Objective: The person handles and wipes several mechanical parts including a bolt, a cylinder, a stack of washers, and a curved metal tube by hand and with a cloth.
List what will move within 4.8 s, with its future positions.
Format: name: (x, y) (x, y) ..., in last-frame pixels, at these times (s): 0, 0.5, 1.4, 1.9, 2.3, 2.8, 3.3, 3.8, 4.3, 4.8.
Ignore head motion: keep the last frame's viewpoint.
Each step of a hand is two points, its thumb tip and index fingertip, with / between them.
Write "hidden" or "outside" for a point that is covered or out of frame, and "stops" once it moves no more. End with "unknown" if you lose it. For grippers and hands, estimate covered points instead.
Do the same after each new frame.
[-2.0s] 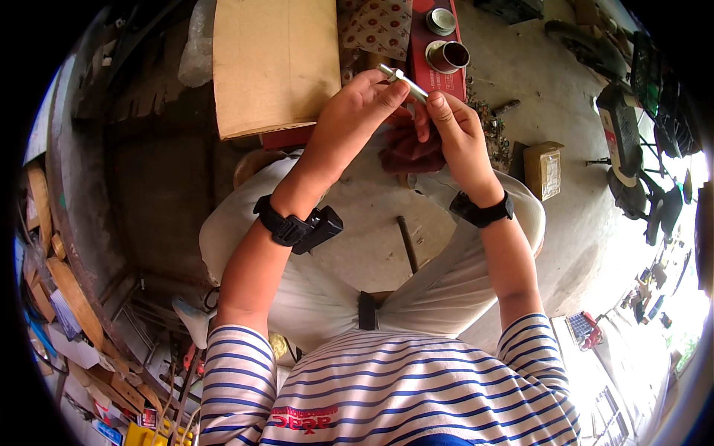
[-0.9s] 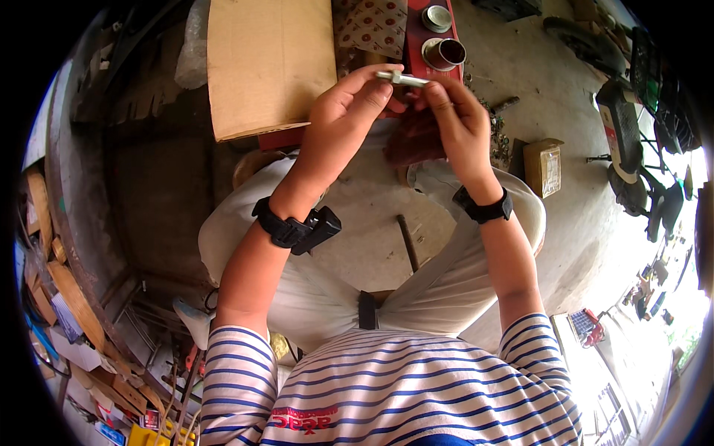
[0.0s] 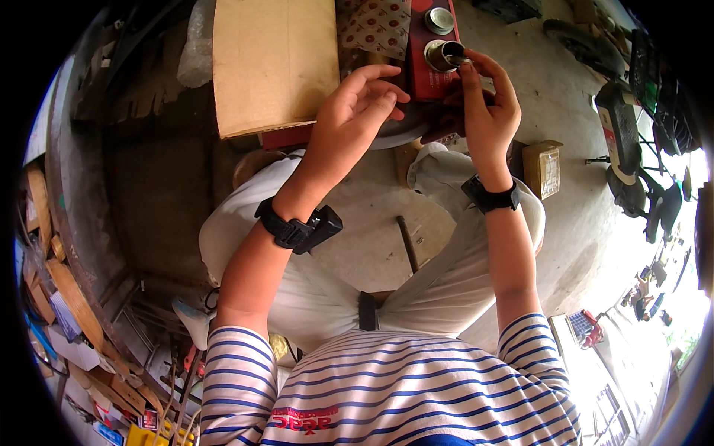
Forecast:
maroon cloth rag: (446, 118) (443, 118) (433, 125) (430, 129) (424, 131) (429, 128) (444, 123) (430, 118) (412, 104) (423, 110)
clear plastic bag: hidden hidden hidden hidden hidden hidden (367, 71) (372, 68) (369, 53) (395, 63)
left hand: (394, 94)/(398, 75) (387, 119)/(407, 106) (399, 117)/(377, 78) (402, 125)/(386, 96) (403, 123)/(387, 90) (402, 107)/(386, 86) (404, 107)/(376, 105) (402, 100)/(398, 92) (370, 84)/(358, 64) (395, 104)/(359, 25)
right hand: (465, 69)/(466, 57) (473, 72)/(472, 64) (433, 101)/(432, 92) (428, 103)/(427, 92) (425, 103)/(423, 92) (426, 103)/(425, 92) (438, 103)/(438, 89) (430, 97)/(432, 87) (414, 118)/(437, 81) (427, 107)/(436, 82)

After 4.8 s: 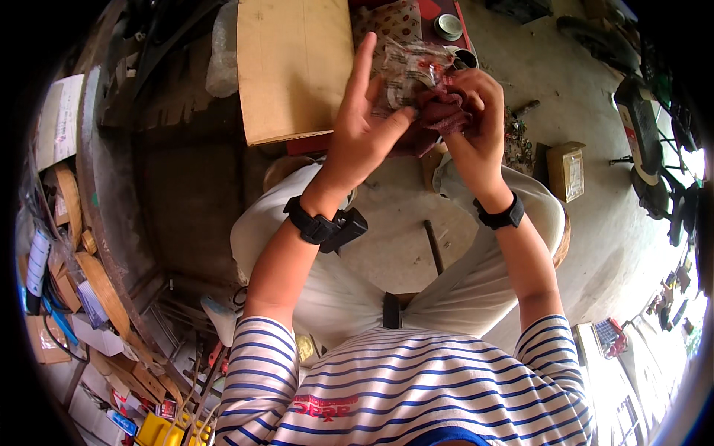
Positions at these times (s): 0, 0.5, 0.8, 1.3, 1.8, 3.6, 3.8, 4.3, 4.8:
hollow steel cylinder: hidden hidden hidden (438, 78) (434, 78) (385, 96) (388, 93) (389, 94) (397, 97)
maroon cloth rag: (437, 115) (440, 117) (443, 114) (445, 126) (435, 134) (430, 138) (433, 134) stops
clear plastic bag: (408, 71) (421, 83) (424, 84) (399, 80) (353, 58) stops
stack of large metal washers: (448, 58) (448, 58) (448, 58) (448, 58) (448, 58) (452, 66) (453, 61) (455, 65) (463, 73)
left hand: (411, 110)/(372, 37) (417, 123)/(402, 53) (426, 123)/(410, 64) (405, 103)/(398, 61) (393, 104)/(342, 49) (407, 102)/(391, 76) (405, 101)/(395, 68) (402, 102)/(399, 73) (405, 110)/(393, 72)
right hand: (442, 112)/(447, 87) (434, 118)/(457, 78) (445, 114)/(454, 81) (471, 100)/(464, 77) (436, 96)/(455, 79) (457, 92)/(454, 75) (454, 91)/(461, 71) (454, 85)/(463, 71) (456, 88)/(470, 78)

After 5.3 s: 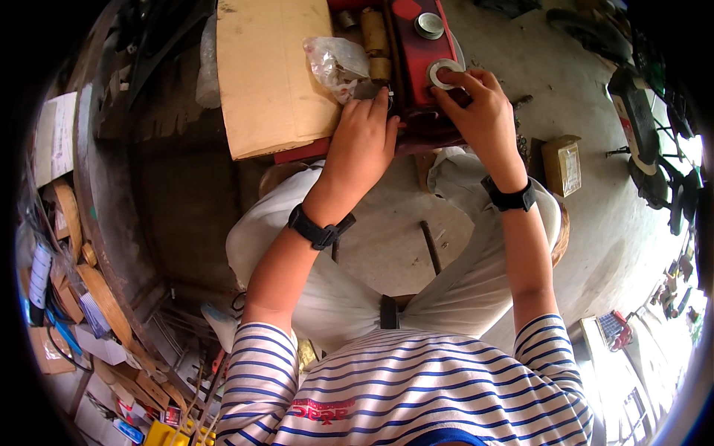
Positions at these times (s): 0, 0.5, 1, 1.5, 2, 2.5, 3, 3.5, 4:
maroon cloth rag: (427, 133) (416, 136) (420, 135) (427, 146) (426, 141) (433, 119) (432, 120) (433, 122) (442, 119)
stack of large metal washers: (445, 75) (409, 91) (388, 90) (393, 85) (391, 82) (385, 80) (382, 90) (389, 96) (390, 95)
stack of small metal washers: (430, 26) (430, 26) (430, 26) (430, 26) (430, 26) (430, 26) (434, 28) (434, 31) (431, 46)
left hand: (395, 120)/(389, 89) (390, 95)/(405, 94) (383, 94)/(399, 93) (396, 100)/(405, 94) (382, 93)/(398, 91) (378, 86)/(390, 81) (381, 91)/(400, 92) (408, 113)/(411, 107) (406, 109)/(391, 106)
right hand: (439, 90)/(447, 77) (413, 112)/(415, 92) (415, 107)/(423, 82) (410, 114)/(406, 95) (404, 100)/(411, 88) (439, 49)/(456, 19) (424, 37)/(447, 17) (427, 41)/(446, 23) (427, 59)/(440, 36)

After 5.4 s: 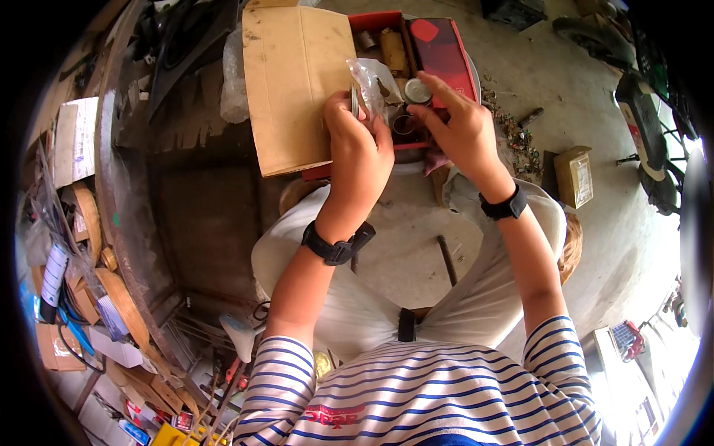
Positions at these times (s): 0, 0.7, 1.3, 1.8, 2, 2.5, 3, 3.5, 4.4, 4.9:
maroon cloth rag: (436, 159) (418, 162) (413, 164) (418, 165) (419, 165) (427, 161) (435, 159) stops
stack of large metal washers: (355, 103) (357, 104) (358, 102) (351, 104) (365, 96) (387, 113) (380, 110) stops
stack of small metal washers: (417, 91) (384, 102) (384, 94) (380, 92) (378, 95) (402, 115) (409, 112) (414, 111) stops
left hand: (374, 116)/(357, 96) (370, 122)/(357, 96) (375, 119)/(361, 108) (375, 113)/(363, 106) (350, 108)/(373, 114) (393, 112)/(410, 108) (395, 114)/(392, 93) (391, 113)/(395, 91) (393, 116)/(386, 85) (404, 123)/(388, 86)
right hand: (416, 111)/(423, 80) (387, 115)/(387, 93) (385, 110)/(393, 88) (398, 103)/(396, 84) (401, 109)/(395, 89) (416, 111)/(416, 96) (420, 113)/(421, 104) (431, 103)/(424, 99) (433, 99)/(432, 103) (428, 103)/(430, 107)

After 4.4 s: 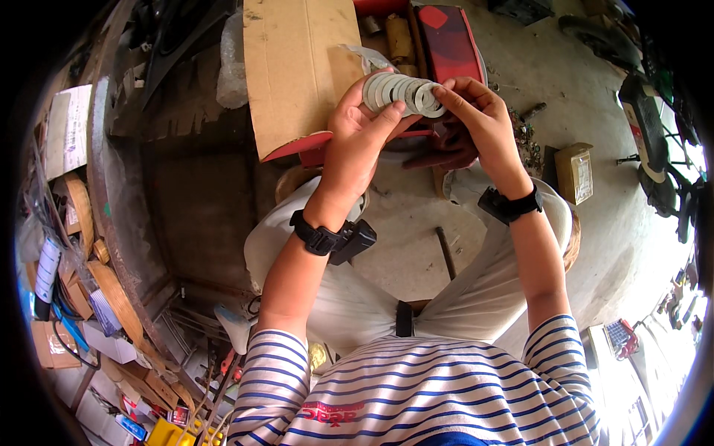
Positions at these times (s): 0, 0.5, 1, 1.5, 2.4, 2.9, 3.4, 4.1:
left hand: (400, 102)/(393, 70) (411, 110)/(394, 71) (412, 108)/(392, 71) (411, 108)/(393, 73) (392, 104)/(396, 72) (407, 104)/(403, 72) (413, 107)/(401, 74) (413, 108)/(404, 76)
right hand: (441, 87)/(439, 91) (436, 91)/(437, 94) (440, 89)/(443, 91) (435, 91)/(438, 94) (435, 96)/(434, 101) (431, 95)/(431, 101) (427, 98)/(428, 103) (426, 101)/(428, 102)

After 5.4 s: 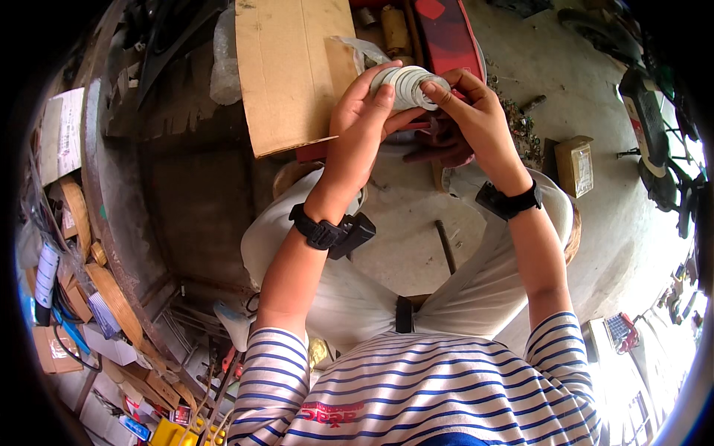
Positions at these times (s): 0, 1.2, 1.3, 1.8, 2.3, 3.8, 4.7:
maroon cloth rag: (443, 144) (442, 144) (440, 142) (436, 145) (449, 128) (439, 143) (442, 141)
stack of large metal washers: (393, 86) (398, 87) (402, 88) (395, 92) (391, 82) (402, 88) (432, 87)
stack of small metal washers: (427, 89) (428, 91) (425, 93) (407, 100) (405, 76) (412, 88) (444, 92)
left hand: (388, 83)/(401, 64) (398, 90)/(406, 65) (404, 93)/(408, 66) (404, 99)/(404, 70) (393, 92)/(376, 49) (402, 97)/(410, 67) (425, 112)/(426, 79)
right hand: (430, 84)/(430, 90) (427, 86)/(428, 88) (424, 88)/(426, 86) (423, 91)/(418, 86) (470, 75)/(461, 64) (426, 96)/(412, 72) (439, 85)/(431, 77)

